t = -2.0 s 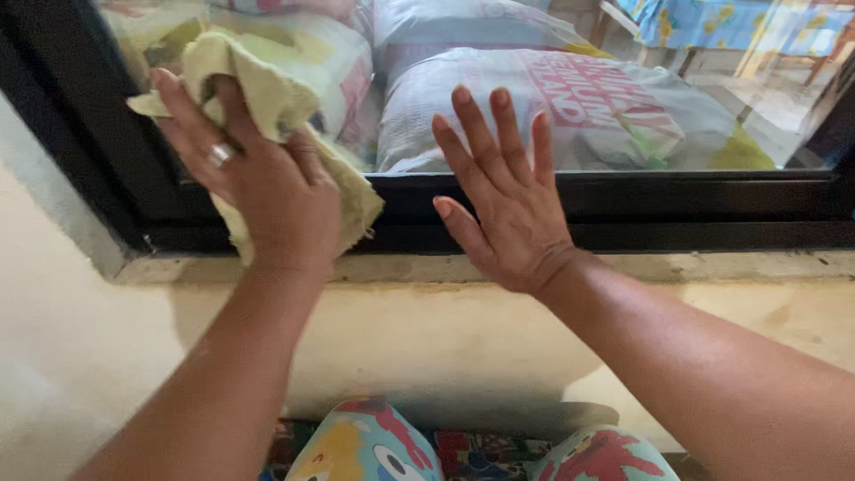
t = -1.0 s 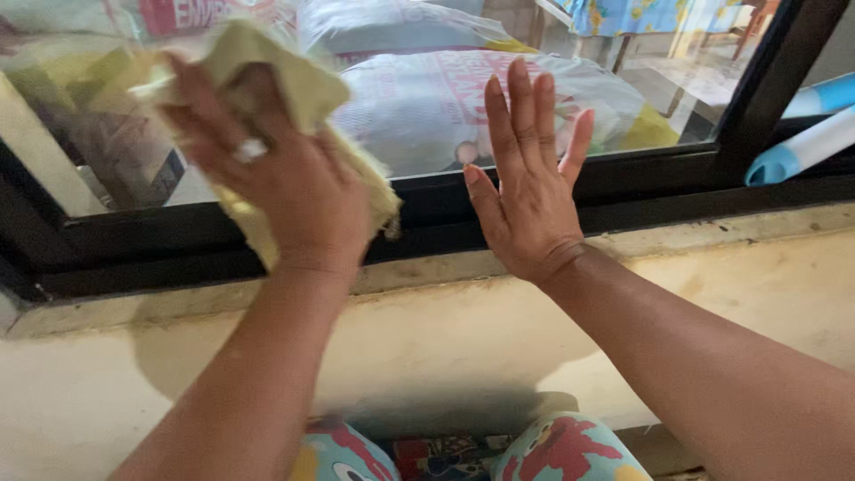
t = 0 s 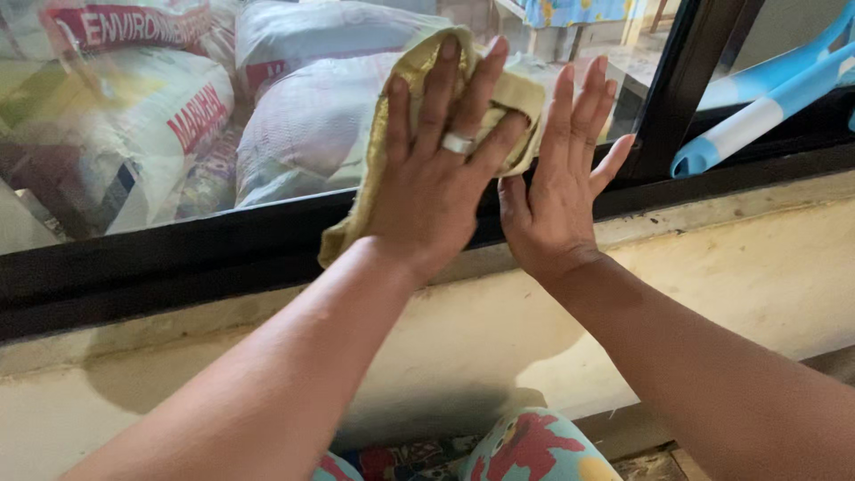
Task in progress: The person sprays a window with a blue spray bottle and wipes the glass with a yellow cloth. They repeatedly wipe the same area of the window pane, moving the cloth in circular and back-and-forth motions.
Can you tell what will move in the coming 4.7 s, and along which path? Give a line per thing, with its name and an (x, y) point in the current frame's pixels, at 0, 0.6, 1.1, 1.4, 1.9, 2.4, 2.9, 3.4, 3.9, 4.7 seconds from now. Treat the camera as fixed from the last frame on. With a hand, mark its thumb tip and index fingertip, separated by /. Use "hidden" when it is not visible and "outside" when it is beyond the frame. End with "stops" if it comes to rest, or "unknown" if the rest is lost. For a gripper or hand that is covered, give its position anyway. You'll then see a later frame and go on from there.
yellow cloth: (427, 127) (229, 127) (80, 112) (109, 153) (124, 134) (39, 124) (36, 146) outside (106, 200) (91, 212)
left hand: (476, 174)/(514, 132) (271, 141)/(274, 79) (127, 120)/(87, 36) (164, 152)/(197, 120) (164, 145)/(190, 106) (82, 131)/(65, 50) (84, 155)/(66, 98) (33, 183)/outside (155, 212)/(170, 167) (145, 235)/(119, 142)
right hand: (517, 175)/(570, 69) (365, 176)/(384, 75) (246, 176)/(231, 74) (252, 176)/(243, 74) (255, 190)/(246, 76) (259, 191)/(240, 78) (258, 188)/(237, 81) (255, 188)/(242, 83) (260, 188)/(244, 79) (293, 194)/(307, 83)

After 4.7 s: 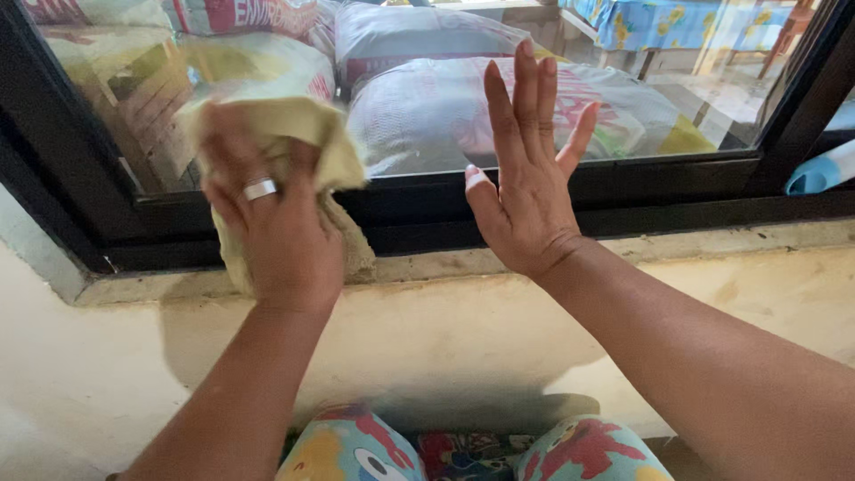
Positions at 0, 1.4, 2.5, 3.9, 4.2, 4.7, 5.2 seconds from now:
yellow cloth: (283, 174) (389, 89) (493, 73) (620, 71) (627, 87) (645, 94) (486, 85)
left hand: (315, 198)/(315, 116) (408, 109)/(420, 32) (464, 115)/(478, 47) (511, 151)/(558, 86) (504, 165)/(550, 99) (464, 177)/(505, 107) (384, 182)/(391, 102)
right hand: (466, 169)/(493, 70) (457, 124)/(448, 28) (454, 125)/(513, 28) (616, 116)/(665, 13) (645, 123)/(682, 28) (643, 145)/(712, 56) (483, 146)/(498, 37)

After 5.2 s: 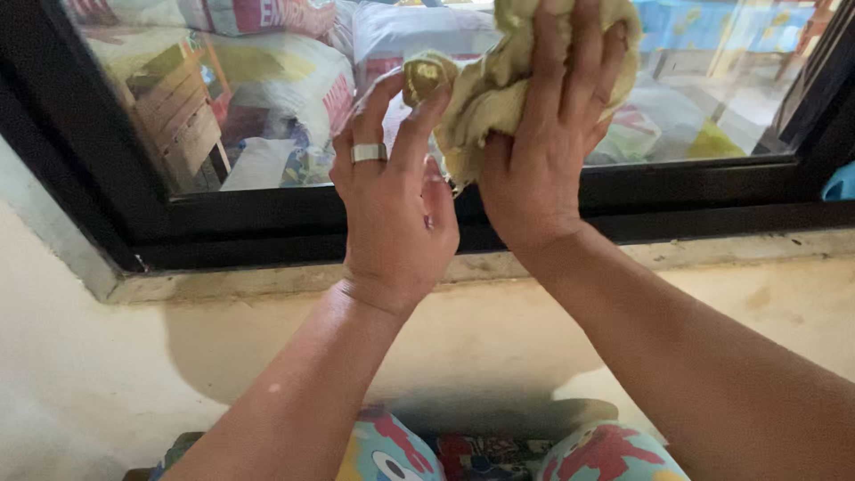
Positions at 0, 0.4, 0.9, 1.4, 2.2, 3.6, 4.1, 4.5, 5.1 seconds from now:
yellow cloth: (528, 80) (432, 66) (352, 50) (334, 64) (298, 127) (262, 73) (210, 64) (217, 68) (257, 116)
left hand: (424, 176)/(439, 96) (363, 157)/(360, 82) (307, 121)/(287, 46) (298, 140)/(284, 58) (307, 187)/(256, 107) (310, 89)/(238, 10) (248, 94)/(184, 8) (252, 103)/(190, 19) (287, 152)/(255, 65)
right hand: (521, 142)/(546, 31) (421, 118)/(421, 11) (350, 109)/(333, 11) (327, 126)/(306, 25) (346, 182)/(297, 73) (391, 144)/(390, 60) (390, 162)/(381, 83) (391, 159)/(385, 80) (392, 158)/(388, 76)

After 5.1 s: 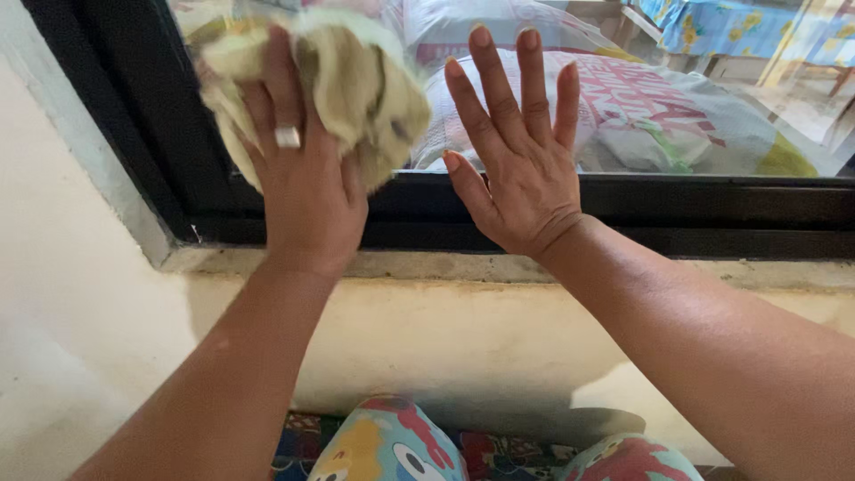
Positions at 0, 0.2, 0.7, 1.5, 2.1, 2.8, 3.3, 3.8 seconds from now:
yellow cloth: (314, 100) (300, 64) (310, 65) (313, 48) (382, 65) (380, 23) (396, 7) (416, 3)
left hand: (339, 140)/(319, 47) (328, 94)/outside (369, 112)/(320, 15) (386, 89)/outside (427, 115)/(466, 46) (446, 69)/outside (443, 52)/outside (476, 37)/outside
right hand: (451, 151)/(454, 64) (449, 153)/(455, 65) (450, 157)/(456, 67) (532, 101)/outside (523, 119)/(561, 16) (521, 115)/(560, 9) (535, 116)/(562, 14) (538, 118)/(560, 14)

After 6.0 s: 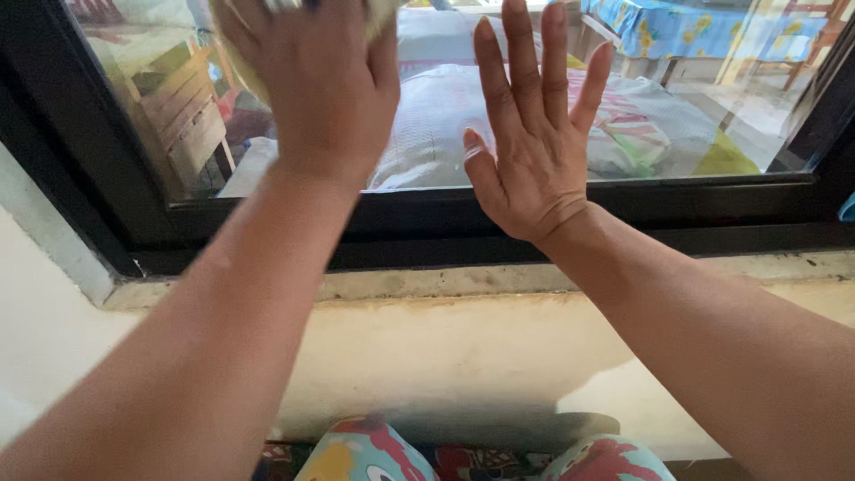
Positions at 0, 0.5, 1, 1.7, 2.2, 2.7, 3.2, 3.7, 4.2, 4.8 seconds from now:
yellow cloth: hidden (350, 24) (353, 31) (357, 41) (344, 25) (399, 22) (457, 18) (466, 72) (455, 62) (463, 101)
right hand: (476, 130)/(489, 31) (473, 132)/(484, 33) (470, 133)/(484, 30) (473, 133)/(489, 28) (565, 127)/(595, 25) (561, 139)/(592, 43) (570, 139)/(595, 50) (580, 136)/(607, 47) (586, 137)/(617, 44) (586, 134)/(624, 44)

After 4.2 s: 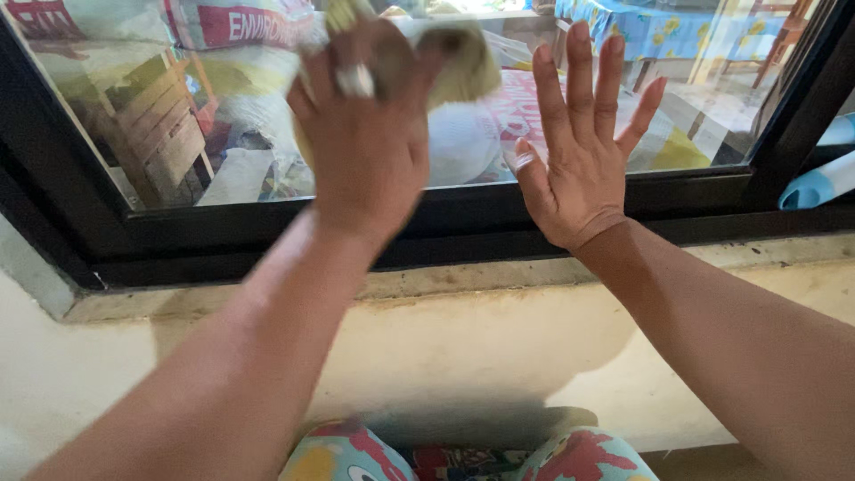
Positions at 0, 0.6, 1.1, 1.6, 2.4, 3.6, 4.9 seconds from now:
yellow cloth: (394, 73) (404, 110) (437, 95) (420, 120) (210, 69) (394, 205) (314, 220)
left hand: (402, 117)/(437, 59) (415, 131)/(454, 83) (460, 115)/(503, 71) (440, 134)/(478, 102) (264, 120)/(237, 57) (401, 248)/(421, 184) (306, 278)/(364, 227)
right hand: (525, 141)/(545, 54) (524, 138)/(552, 53) (527, 143)/(547, 55) (519, 143)/(547, 55) (485, 150)/(512, 54) (555, 199)/(581, 104) (423, 241)/(369, 178)

